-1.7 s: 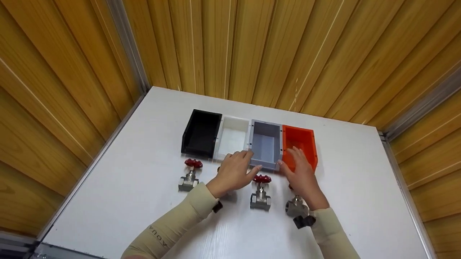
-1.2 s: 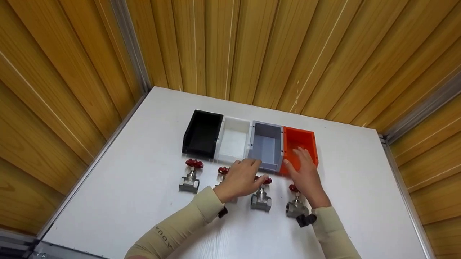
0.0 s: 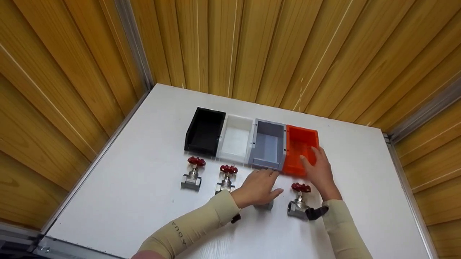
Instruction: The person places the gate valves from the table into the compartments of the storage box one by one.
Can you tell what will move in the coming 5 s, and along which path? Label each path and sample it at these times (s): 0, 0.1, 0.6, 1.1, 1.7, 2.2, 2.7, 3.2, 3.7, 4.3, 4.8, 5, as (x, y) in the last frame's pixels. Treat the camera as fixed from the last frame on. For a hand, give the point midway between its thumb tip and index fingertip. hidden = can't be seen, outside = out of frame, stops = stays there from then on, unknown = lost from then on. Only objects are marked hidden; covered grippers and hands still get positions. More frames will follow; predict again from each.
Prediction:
left hand: (283, 185) (284, 186) (286, 188) (290, 190) (294, 193) (298, 198) (302, 201) (307, 202) (302, 196) (301, 197) (302, 202) (301, 203)
right hand: (311, 152) (312, 152) (318, 152) stops

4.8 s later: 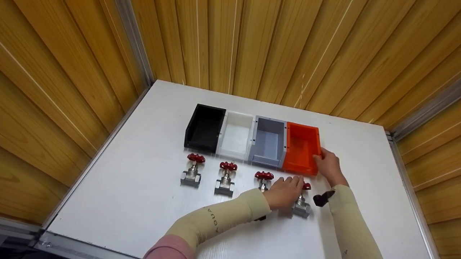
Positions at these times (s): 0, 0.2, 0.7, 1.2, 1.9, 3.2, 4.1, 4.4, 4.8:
steel gate valve with red handwheel: (301, 199) (301, 199) (302, 200) (301, 200) (301, 201) (304, 196) (303, 186) (302, 182) (302, 179)
left hand: (302, 199) (301, 200) (299, 199) (298, 201) (298, 203) (301, 199) (301, 190) (300, 187) (301, 183)

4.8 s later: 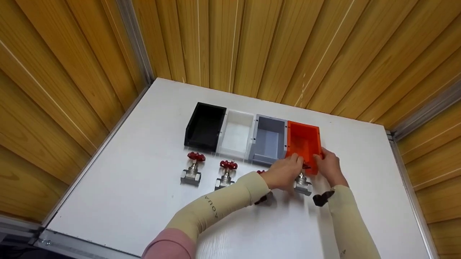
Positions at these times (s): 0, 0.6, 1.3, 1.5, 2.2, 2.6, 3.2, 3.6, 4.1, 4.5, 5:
steel gate valve with red handwheel: (303, 178) (304, 172) (303, 164) (303, 162) (304, 159) (303, 158) (304, 156) (304, 156) (304, 153) stops
left hand: (301, 182) (303, 176) (302, 168) (303, 165) (304, 162) (304, 161) (305, 159) (305, 159) (305, 155) stops

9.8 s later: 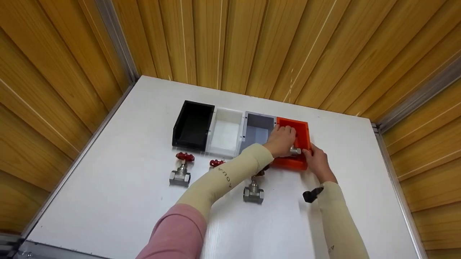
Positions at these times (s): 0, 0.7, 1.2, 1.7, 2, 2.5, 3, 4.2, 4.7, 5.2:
left hand: (296, 144) (294, 150) (291, 154) (286, 156) (283, 157) (278, 157) (275, 159) (266, 164) stops
right hand: (309, 147) (307, 148) (308, 148) (309, 148) (312, 144) (309, 137) (301, 137) (282, 142) (276, 143) (274, 142)

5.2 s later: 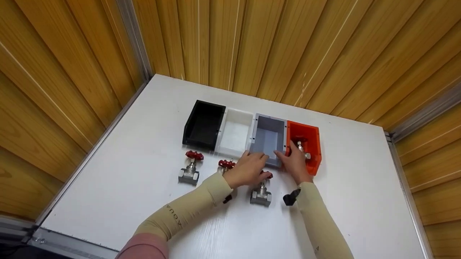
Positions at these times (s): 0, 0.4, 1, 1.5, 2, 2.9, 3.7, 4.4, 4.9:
left hand: (274, 169) (275, 178) (271, 185) (270, 189) (265, 190) stops

